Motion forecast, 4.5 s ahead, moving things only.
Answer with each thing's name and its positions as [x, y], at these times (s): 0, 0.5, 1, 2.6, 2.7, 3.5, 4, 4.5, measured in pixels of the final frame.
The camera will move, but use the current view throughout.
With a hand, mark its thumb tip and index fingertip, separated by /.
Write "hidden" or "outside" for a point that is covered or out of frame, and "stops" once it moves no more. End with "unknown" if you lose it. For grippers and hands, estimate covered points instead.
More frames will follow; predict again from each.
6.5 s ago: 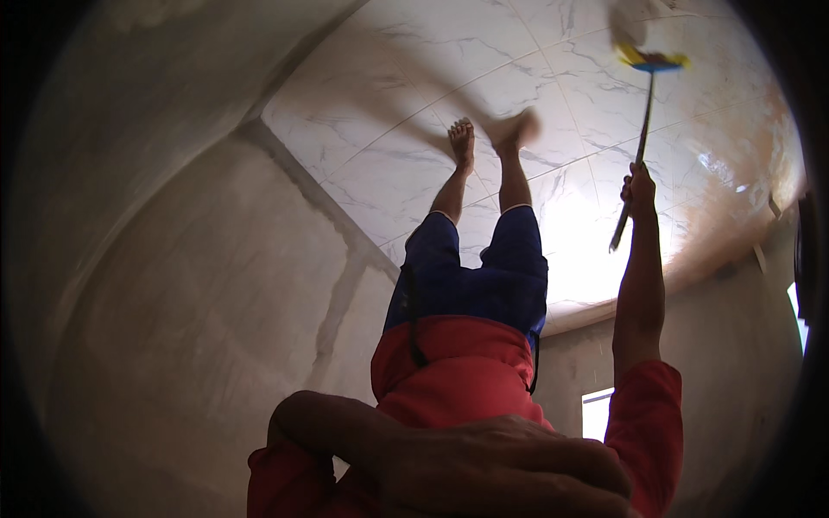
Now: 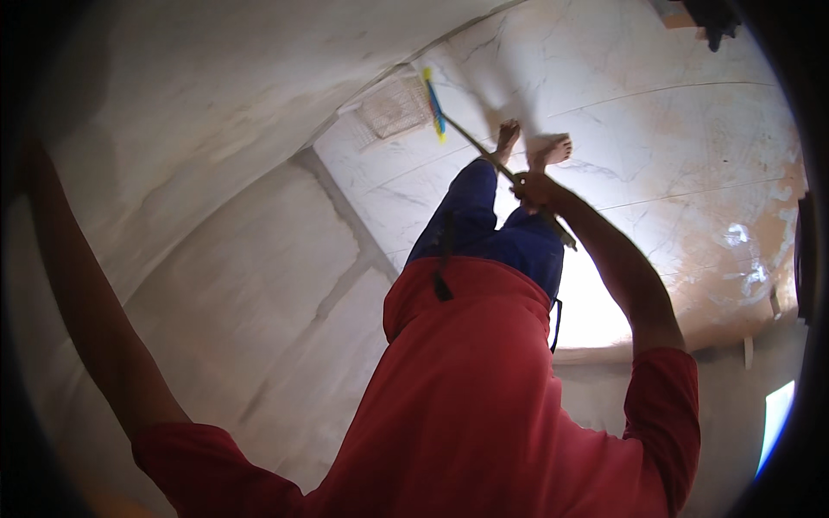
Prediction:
broom with blue and yellow head: [477, 145] [681, 141] [486, 95] [628, 176] [653, 183] [523, 109] [626, 152] [642, 101]
right hand: [516, 192]/[516, 192] [669, 185]/[665, 188] [515, 150]/[510, 143] [630, 244]/[630, 233] [650, 247]/[648, 240] [547, 163]/[545, 153] [601, 238]/[598, 237] [629, 150]/[626, 147]

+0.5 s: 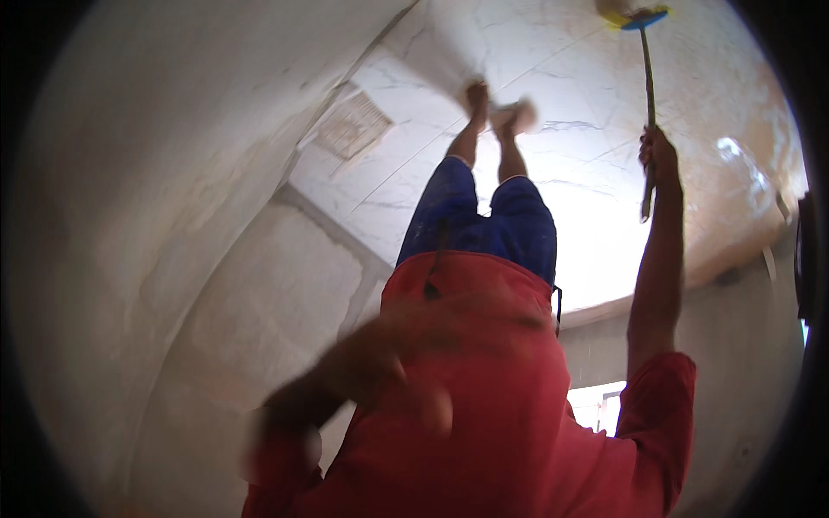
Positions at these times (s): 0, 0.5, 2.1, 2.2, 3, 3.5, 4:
broom with blue and yellow head: [649, 80] [438, 88] [605, 128] [632, 129] [479, 91] [596, 105] [598, 48]
left hand: [406, 413]/[489, 336] outside/[656, 452] outside/[652, 504] outside/[652, 503] outside/[709, 452] outside/[683, 489] outside/[684, 473]
right hand: [649, 129]/[645, 133] [482, 136]/[475, 129] [624, 197]/[621, 185] [645, 195]/[641, 188] [518, 140]/[514, 130] [592, 200]/[589, 199] [598, 103]/[594, 101]

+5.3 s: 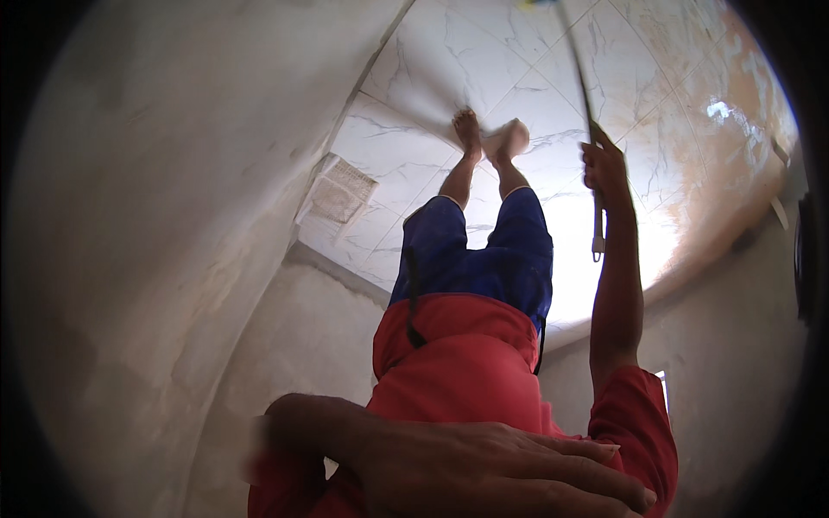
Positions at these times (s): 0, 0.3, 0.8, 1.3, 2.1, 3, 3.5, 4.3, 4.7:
broom with blue and yellow head: [578, 67] [579, 38] [501, 48] [539, 64] [514, 57] [392, 216] [519, 50] [522, 31] [655, 118]
left hand: outside outside/[635, 511] outside/[660, 511] outside/[660, 509] outside/[683, 490] outside/[676, 471] outside/[661, 497] outside/[671, 483] outside
right hand: [587, 138]/[585, 123] [606, 88]/[604, 99] [557, 112]/[553, 110] [586, 150]/[581, 133] [569, 127]/[561, 118] [430, 245]/[436, 244] [558, 117]/[553, 110] [563, 82]/[559, 79] [644, 173]/[640, 169]

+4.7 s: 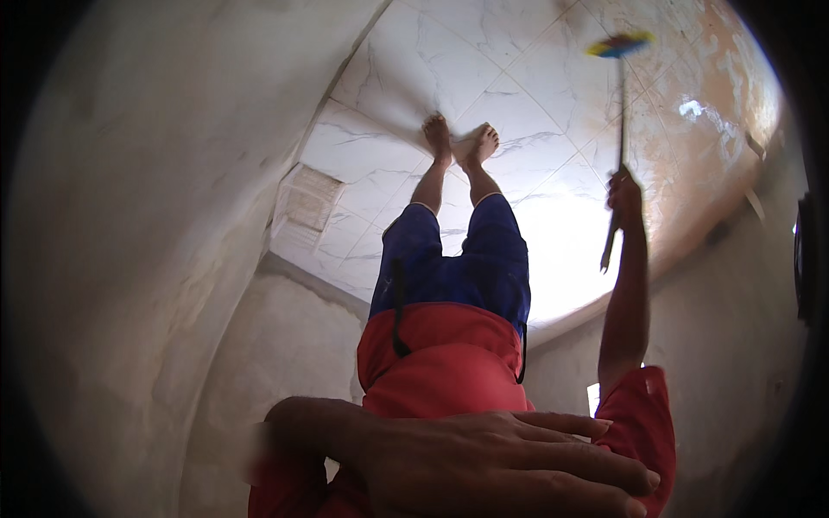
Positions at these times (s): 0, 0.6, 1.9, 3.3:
broom with blue and yellow head: [622, 117] [637, 131] [543, 133] [642, 143]
left hand: outside/[624, 513] outside outside unknown
right hand: [612, 171]/[608, 167] [632, 170]/[624, 171] [559, 215]/[553, 207] [643, 194]/[637, 191]

